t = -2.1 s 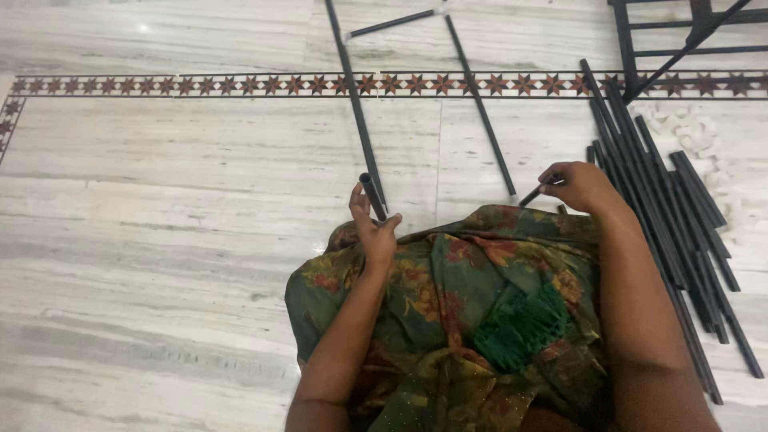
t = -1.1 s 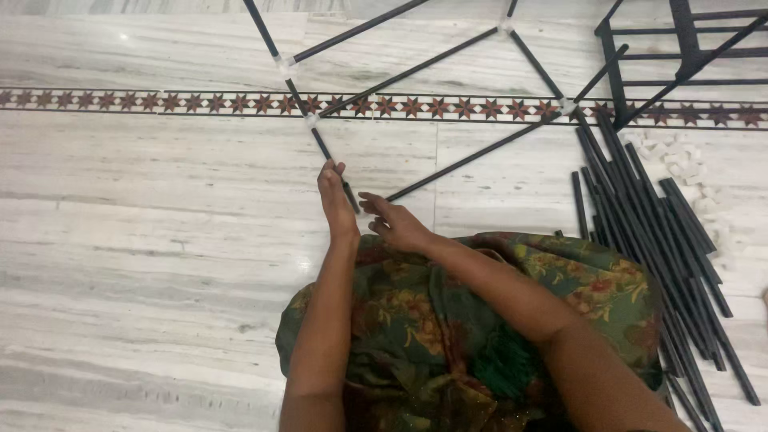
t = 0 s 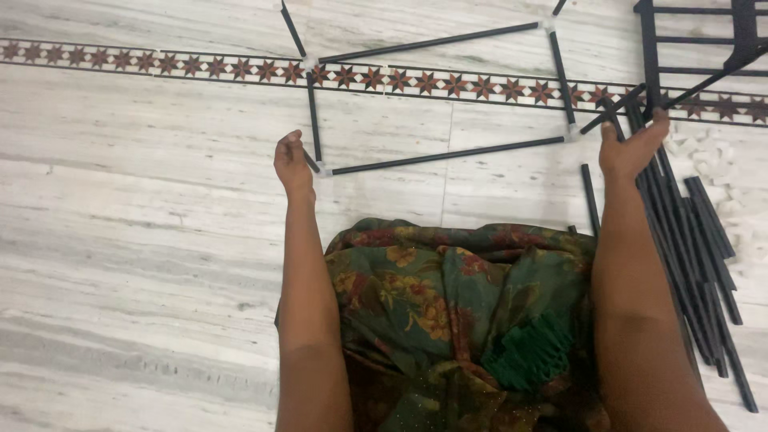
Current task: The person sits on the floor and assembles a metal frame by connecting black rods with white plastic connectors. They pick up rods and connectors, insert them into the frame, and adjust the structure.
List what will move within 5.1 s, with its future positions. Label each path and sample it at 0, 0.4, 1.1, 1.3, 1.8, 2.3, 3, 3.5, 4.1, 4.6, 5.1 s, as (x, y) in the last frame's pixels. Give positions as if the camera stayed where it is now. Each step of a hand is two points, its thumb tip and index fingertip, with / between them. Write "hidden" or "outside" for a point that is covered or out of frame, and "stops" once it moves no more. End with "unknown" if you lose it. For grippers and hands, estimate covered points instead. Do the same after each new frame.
white plastic connector: hidden hidden hidden hidden hidden outside (484, 165) (417, 159) (308, 125) (282, 133) (279, 131)
left hand: (293, 134)/(300, 133) (283, 139)/(292, 131) (305, 140)/(280, 130) (300, 144)/(265, 138) (341, 159)/(297, 143) (336, 176)/(296, 157) (405, 169)/(413, 154) (419, 167)/(413, 153) (286, 155)/(262, 136) (303, 144)/(295, 137) (298, 150)/(292, 139)
right hand: (611, 126)/(661, 107) (595, 105)/(637, 76) (601, 109)/(615, 101) (649, 136)/(670, 114) (691, 201)/(693, 204) (727, 172)/(731, 164) (494, 166)/(486, 159) (438, 168)/(427, 159) (307, 135)/(302, 111) (284, 143)/(274, 123) (281, 143)/(272, 126)

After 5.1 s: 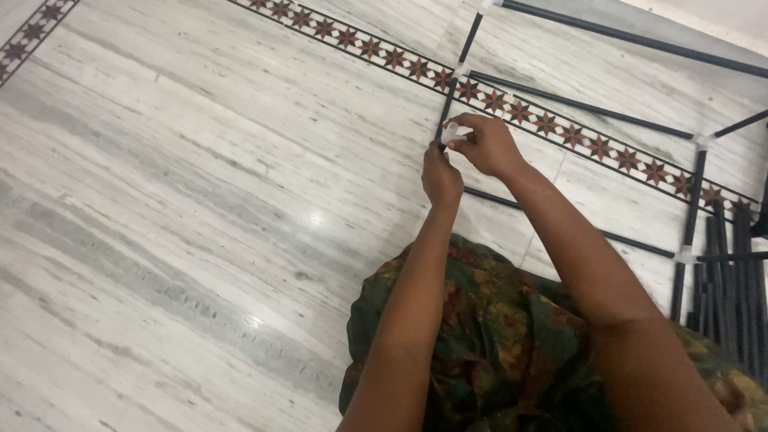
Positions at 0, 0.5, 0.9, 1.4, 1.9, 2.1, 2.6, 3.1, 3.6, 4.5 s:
black rod frame with white joints: (582, 126) (582, 126) (582, 126) (582, 126) (599, 153) (599, 144) (598, 151) (609, 150) stops
white plastic connector: (452, 133) (449, 136) (444, 137) (439, 139) (434, 140) (427, 133) (446, 150) (472, 144) stops
white plastic connector: hidden hidden hidden hidden hidden hidden hidden hidden outside (636, 288)
left hand: (445, 155)/(443, 142) (443, 157)/(441, 146) (438, 154)/(437, 144) (472, 147)/(456, 136) (448, 158)/(447, 152) (453, 156)/(429, 139) (439, 160)/(392, 145) (482, 172)/(437, 148) (485, 174)/(440, 146) (627, 283)/(634, 270)
right hand: (450, 146)/(449, 125) (449, 148)/(447, 126) (444, 144)/(444, 118) (457, 120)/(462, 132) (553, 192)/(559, 168) (627, 261)/(626, 241) (609, 254)/(602, 242) outside outside (640, 282)/(639, 275)

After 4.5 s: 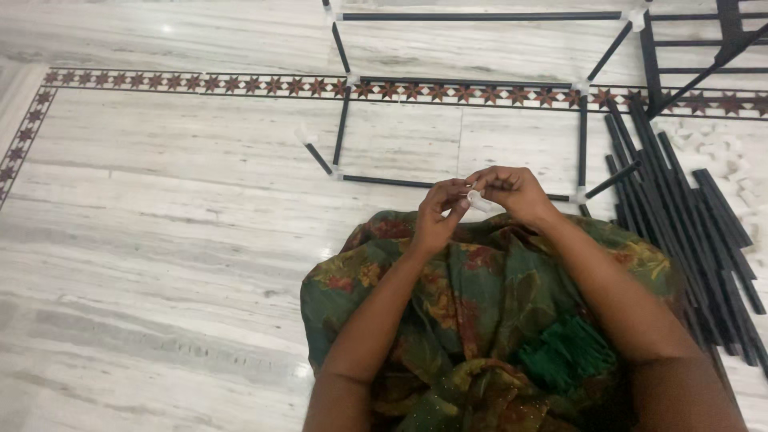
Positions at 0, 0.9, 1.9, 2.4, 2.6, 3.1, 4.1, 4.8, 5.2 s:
white plastic connector: (479, 200) (455, 179) (628, 153) (617, 151) (611, 151) (605, 153) (632, 151) (648, 154) (648, 154)
white plastic connector: hidden hidden hidden hidden hidden hidden hidden (760, 242) (762, 257)
left hand: (467, 199)/(468, 187) (461, 195)/(446, 172) (448, 187)/(443, 174) (447, 187)/(442, 175) (446, 188)/(441, 175) (447, 189)/(441, 176) (440, 193)/(433, 179) (439, 196)/(432, 183) (446, 201)/(439, 187)
right hand: (484, 194)/(478, 189) (461, 191)/(459, 175) (641, 156)/(649, 143) (624, 159)/(631, 145) (620, 158)/(624, 143) (610, 160)/(613, 145) (625, 165)/(641, 143) (762, 248)/outside (763, 253)/outside

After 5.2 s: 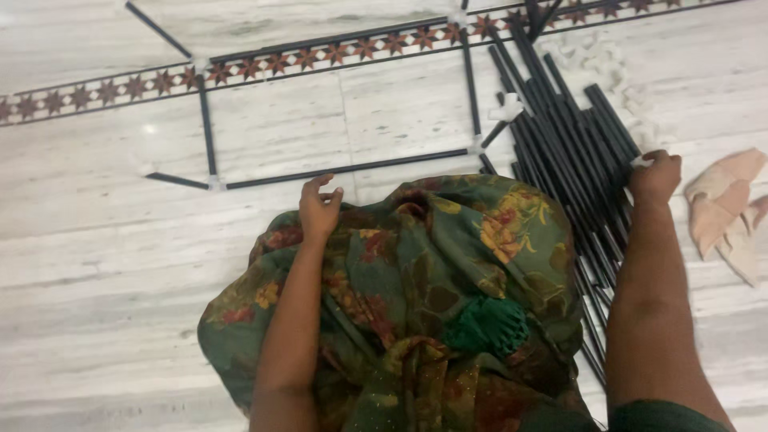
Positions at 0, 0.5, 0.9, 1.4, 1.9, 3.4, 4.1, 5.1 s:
white plastic connector: (642, 162) (586, 98) (573, 126) (631, 132) hidden hidden hidden hidden
long black rod: hidden hidden hidden hidden (561, 184) (375, 154) (371, 156) (366, 136)
left hand: (340, 190)/(329, 176) (349, 183)/(340, 170) (335, 176)/(325, 162) (333, 182)/(325, 170) (330, 186)/(323, 173) (139, 194)/(114, 190) (138, 178)/(152, 160) (150, 174)/(165, 158)
right hand: (642, 158)/(648, 150) (559, 125)/(567, 107) (570, 131)/(572, 117) (611, 147)/(612, 134) (541, 184)/(543, 167) (284, 169)/(262, 151) (272, 174)/(255, 157) (263, 163)/(269, 157)

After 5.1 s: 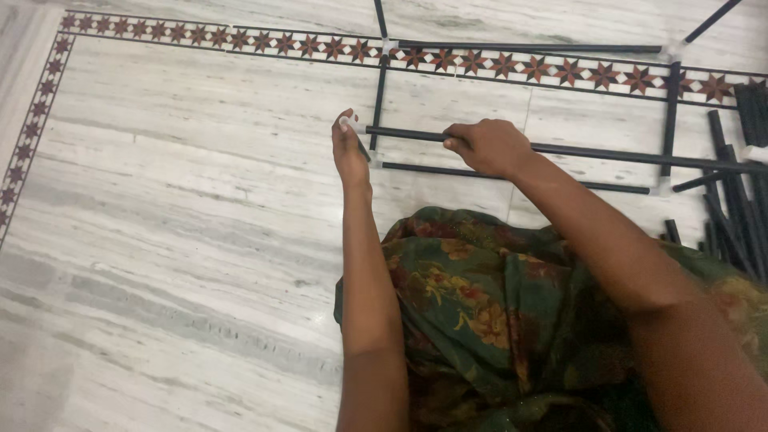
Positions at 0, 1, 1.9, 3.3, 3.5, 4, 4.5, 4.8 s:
black rod frame with white joints: (526, 78) (526, 78) (526, 78) (526, 78) (526, 78) (524, 57) (497, 56) (487, 51)
white plastic connector: (352, 125) (352, 125) (352, 125) (352, 125) (352, 125) (338, 101) (307, 87) (294, 67)
white plastic connector: (756, 155) (756, 155) (759, 156) (743, 159) (743, 159) (740, 159) (676, 168) (649, 172)
long black rod: (564, 150) (516, 147) (514, 137) (506, 134) (508, 134) (504, 133) (464, 128) (444, 119)
left hand: (344, 122)/(353, 111) (468, 146)/(433, 114) (581, 151)/(578, 137) (571, 151)/(585, 136) (572, 149)/(586, 136) (573, 151)/(584, 138) (602, 162)/(601, 150) (603, 168)/(598, 161)
right hand: (447, 145)/(448, 140) outside (751, 150)/(737, 140) (738, 154)/(728, 143) (736, 152)/(727, 142) (734, 154)/(723, 144) (714, 133)/(649, 152) (679, 135)/(620, 169)

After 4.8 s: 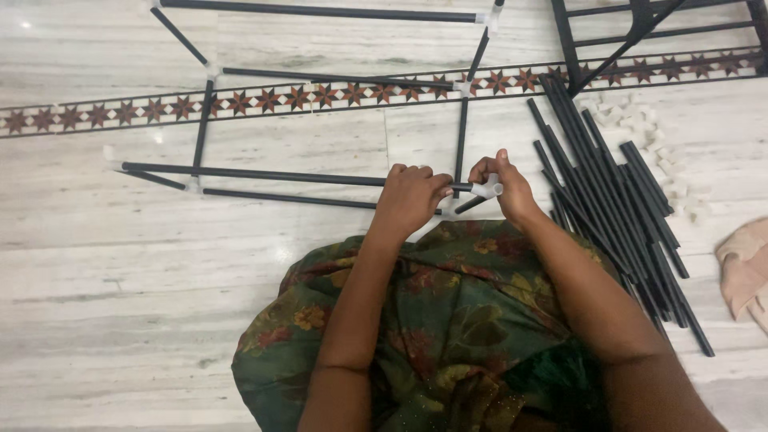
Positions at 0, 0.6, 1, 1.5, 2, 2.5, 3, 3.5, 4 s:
black rod frame with white joints: (334, 102) (330, 106) (338, 108) (357, 124) (376, 124) (377, 120) (377, 112) (347, 99) (331, 104)
white plastic connector: (113, 161) (110, 155) (115, 154) (166, 198) (212, 204) (205, 210) (198, 188) (136, 103) hidden
white plastic connector: (486, 188) (478, 191) (480, 194) (527, 161) (558, 153) (558, 148) (539, 160) (426, 201) (347, 226)
long black rod: (298, 176) (291, 178) (301, 177) (362, 176) (396, 182) (395, 181) (375, 175) (278, 153) (239, 138)
left hand: (451, 191)/(447, 185) (451, 198)/(446, 193) (455, 198)/(451, 192) (341, 171)/(308, 150) (208, 202)/(204, 192) (238, 201)/(202, 196) (250, 191)/(207, 193) (384, 206)/(347, 169) (362, 213)/(342, 190)
right hand: (504, 150)/(474, 186) (509, 154)/(471, 184) (512, 158)/(473, 180) (573, 129)/(525, 149) (602, 131)/(557, 136) (600, 126)/(558, 134) (559, 136)/(541, 149) (431, 193)/(432, 188) (561, 147)/(546, 146)

